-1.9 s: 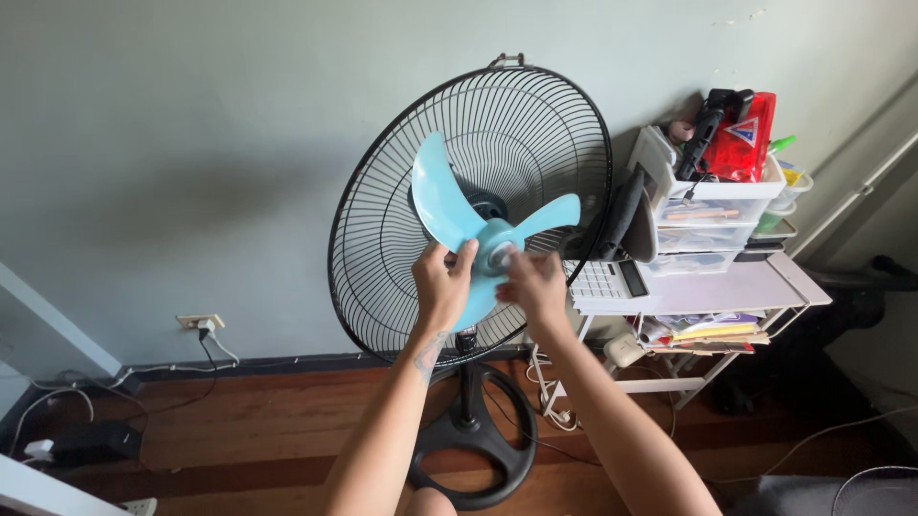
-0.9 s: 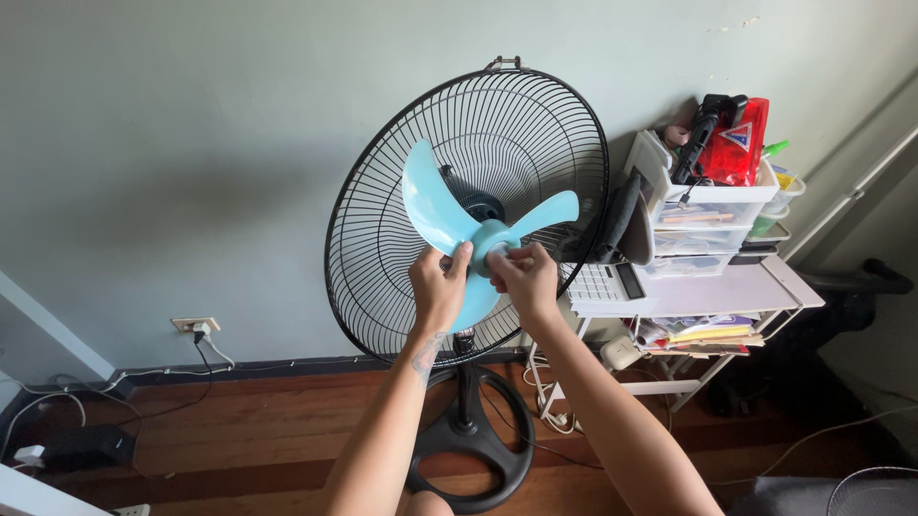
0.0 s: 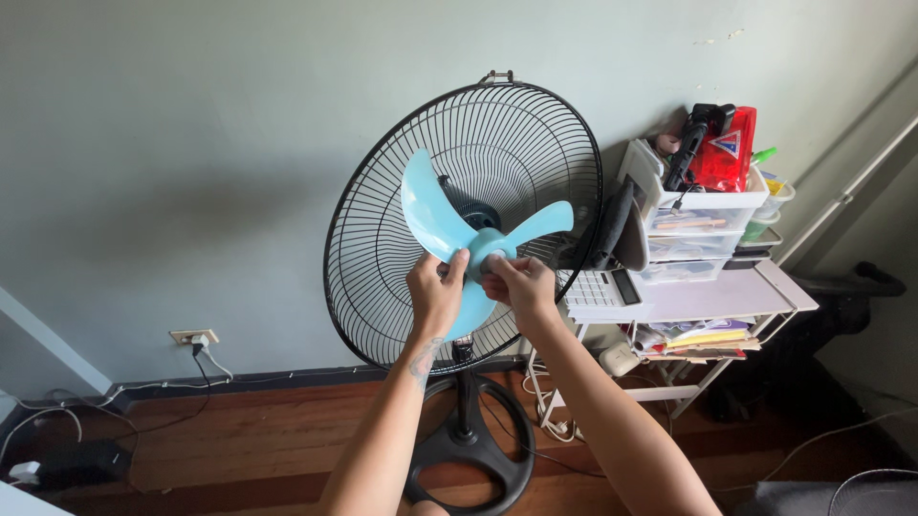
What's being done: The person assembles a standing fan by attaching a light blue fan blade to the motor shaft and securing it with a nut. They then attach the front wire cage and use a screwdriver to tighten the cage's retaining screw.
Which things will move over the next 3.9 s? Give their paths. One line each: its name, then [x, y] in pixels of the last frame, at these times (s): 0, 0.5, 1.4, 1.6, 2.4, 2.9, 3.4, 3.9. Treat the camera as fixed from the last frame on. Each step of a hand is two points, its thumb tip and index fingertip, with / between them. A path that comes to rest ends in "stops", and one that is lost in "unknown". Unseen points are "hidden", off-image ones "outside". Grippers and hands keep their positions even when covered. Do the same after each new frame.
left hand: [464, 251]/[460, 250] [467, 251]/[462, 248] [476, 232]/[466, 230] [489, 223]/[474, 219] [429, 257]/[432, 255] [437, 244]/[441, 245] [558, 361]/[542, 335] outside
right hand: [496, 256]/[500, 266] [493, 280]/[504, 258] [486, 283]/[494, 274] [476, 282]/[495, 267] [484, 261]/[498, 276] [481, 264]/[502, 271] [598, 367]/[619, 353] outside

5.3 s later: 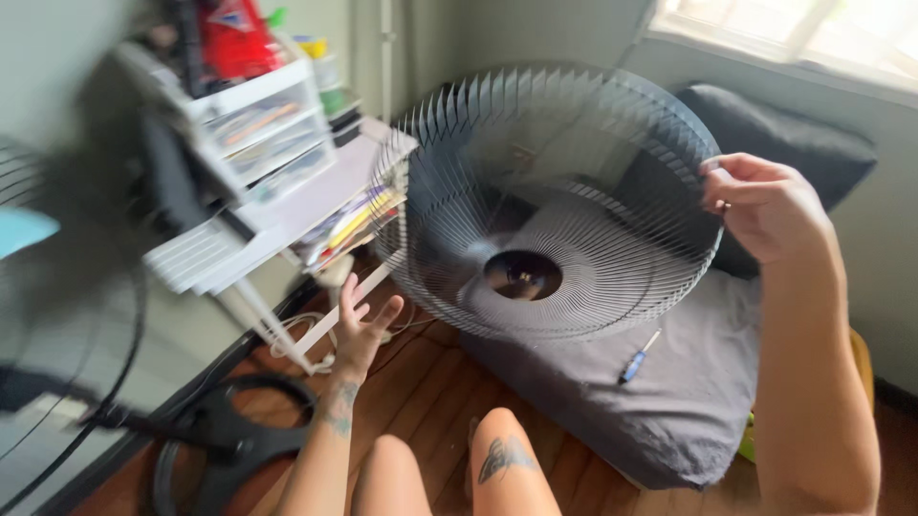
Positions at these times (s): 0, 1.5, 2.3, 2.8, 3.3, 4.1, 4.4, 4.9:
black front wire cage: [534, 229] [28, 415] [293, 286] [186, 335] [68, 390] [49, 378] [40, 376] [14, 388]
black standing fan with rear cage: [36, 344] [36, 344] outside outside outside outside outside outside
left hand: [395, 306]/[356, 278] outside [119, 473]/[130, 470] [128, 489]/[136, 487] [160, 500]/[140, 488] outside [134, 515]/outside outside/[90, 505]
right hand: [714, 179]/[705, 169] [117, 311]/[128, 197] [396, 190]/[404, 182] [291, 188]/[298, 179] [27, 224]/[47, 197] [81, 200]/[98, 193] [63, 199]/[81, 192] [27, 203]/[34, 174]

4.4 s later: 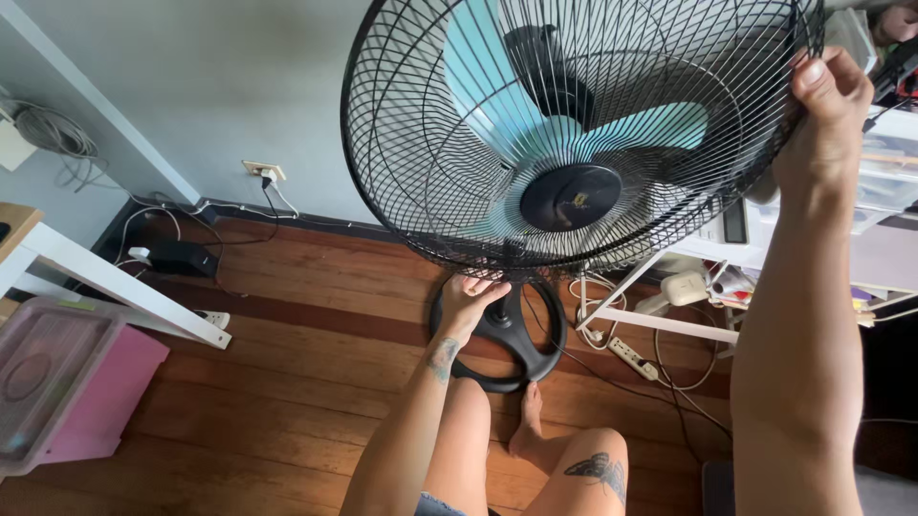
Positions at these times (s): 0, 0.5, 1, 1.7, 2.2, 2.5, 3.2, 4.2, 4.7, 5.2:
black front wire cage: [571, 166] [560, 161] [559, 158] [552, 158] [549, 159] [540, 156] [522, 150] [505, 150] stops
black standing fan with rear cage: [556, 103] [551, 103] [555, 104] [548, 99] [556, 102] [555, 96] [559, 97] [563, 106] [585, 118] [605, 117]
left hand: [505, 291]/[496, 280] [507, 288]/[497, 260] [511, 287]/[501, 262] [508, 286]/[498, 262] [507, 284]/[498, 260] [500, 281]/[494, 258] [493, 279]/[493, 261] [478, 276]/[478, 254] [459, 270]/[468, 254] [463, 278]/[462, 255]
right hand: [808, 80]/[800, 77] [788, 63]/[800, 38] [822, 46]/[805, 26] [818, 34]/[792, 29] [821, 55]/[794, 55] [812, 102]/[797, 76] [779, 128]/[770, 123] [751, 166]/[750, 154] [743, 206]/[749, 184] [747, 200]/[751, 180]

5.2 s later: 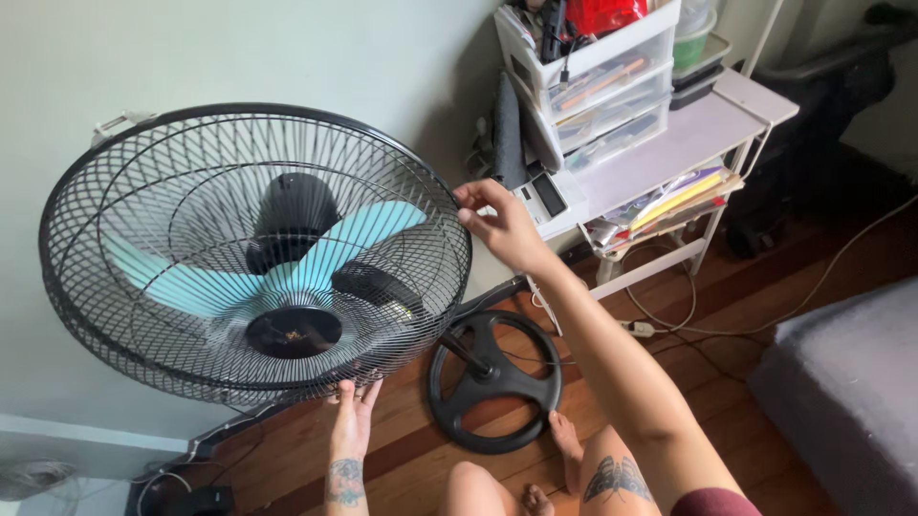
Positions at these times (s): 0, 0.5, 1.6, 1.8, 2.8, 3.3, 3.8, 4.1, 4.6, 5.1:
black front wire cage: [280, 290] [295, 281] [235, 319] [225, 326] [207, 330] [221, 304] [229, 324] [260, 300] [279, 275] [238, 309]
black standing fan with rear cage: [293, 239] [271, 241] [232, 283] [226, 292] [206, 287] [222, 261] [220, 275] [248, 257] [267, 233] [240, 259]
left hand: [347, 387]/[346, 364] [389, 357]/[383, 345] [205, 350]/[162, 322] [201, 358]/[155, 328] [207, 181]/[133, 135] [176, 190]/[144, 179] [235, 209]/[177, 190] [240, 220]/[176, 197] [389, 277]/[290, 232] [377, 284]/[283, 244]
right hand: [461, 216]/[458, 199] [272, 326]/[241, 254] [247, 297]/[216, 208] [246, 298]/[213, 212] [227, 325]/[188, 236] [432, 267]/[445, 229] [503, 304]/[531, 264] [419, 293]/[473, 256] [436, 275]/[485, 250] [583, 290]/[613, 271]

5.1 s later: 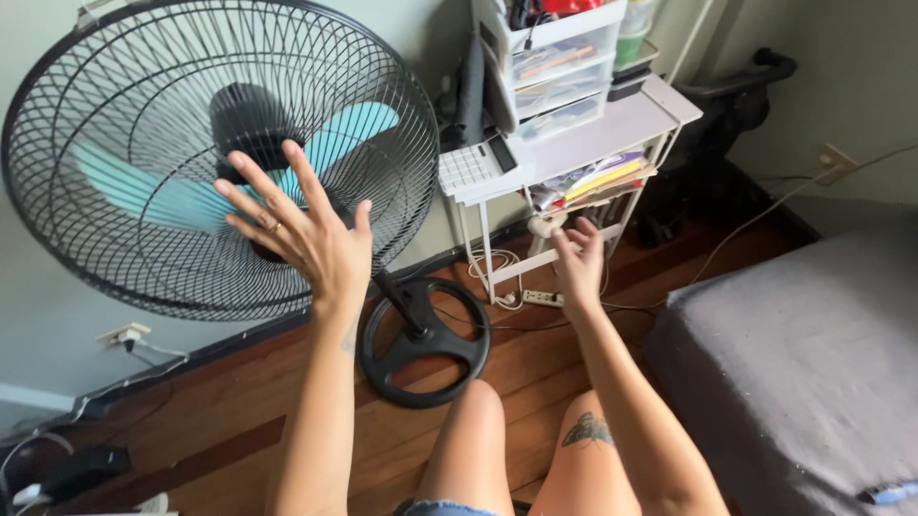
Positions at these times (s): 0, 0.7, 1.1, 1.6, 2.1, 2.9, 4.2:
black front wire cage: [251, 198] [272, 203] [280, 217] [280, 217] hidden hidden [169, 231]
blue-handled screwdriver: [889, 497] [889, 497] [889, 497] [889, 497] [893, 456] [783, 350] outside
black standing fan with rear cage: [251, 149] [256, 158] [266, 177] [266, 177] [266, 177] [266, 177] [163, 184]
left hand: [371, 206]/[290, 144] [375, 232]/[302, 186] [373, 253]/[307, 219] [564, 334]/[566, 292] [776, 477]/[798, 464] [676, 367]/[683, 346] [78, 102]/outside
right hand: [555, 231]/[579, 218] [473, 253]/[482, 247] [468, 256]/[477, 249] [559, 290]/[572, 280] [799, 451]/[830, 476] [691, 379]/[706, 364] outside

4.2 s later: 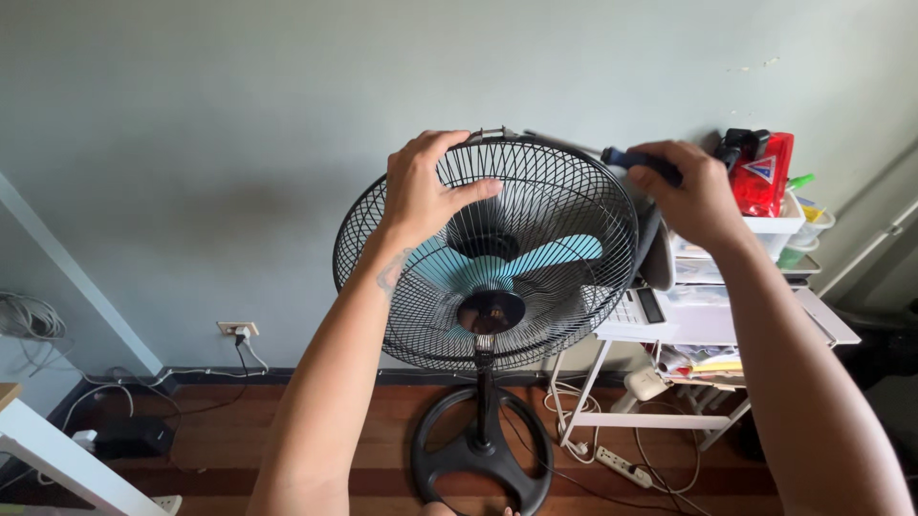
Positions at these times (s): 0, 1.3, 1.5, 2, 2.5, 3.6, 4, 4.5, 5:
blue-handled screwdriver: [608, 155] [587, 129] [586, 123] [589, 124] [587, 131] [585, 121] [586, 123] [588, 119] [587, 127]
right hand: [634, 171]/[638, 149] [628, 152]/[635, 126] [630, 144]/[633, 117] [640, 137]/[638, 122] [635, 127]/[633, 126] [643, 150]/[658, 103] [645, 149]/[659, 95] [649, 108]/[660, 76] [654, 97]/[652, 104]

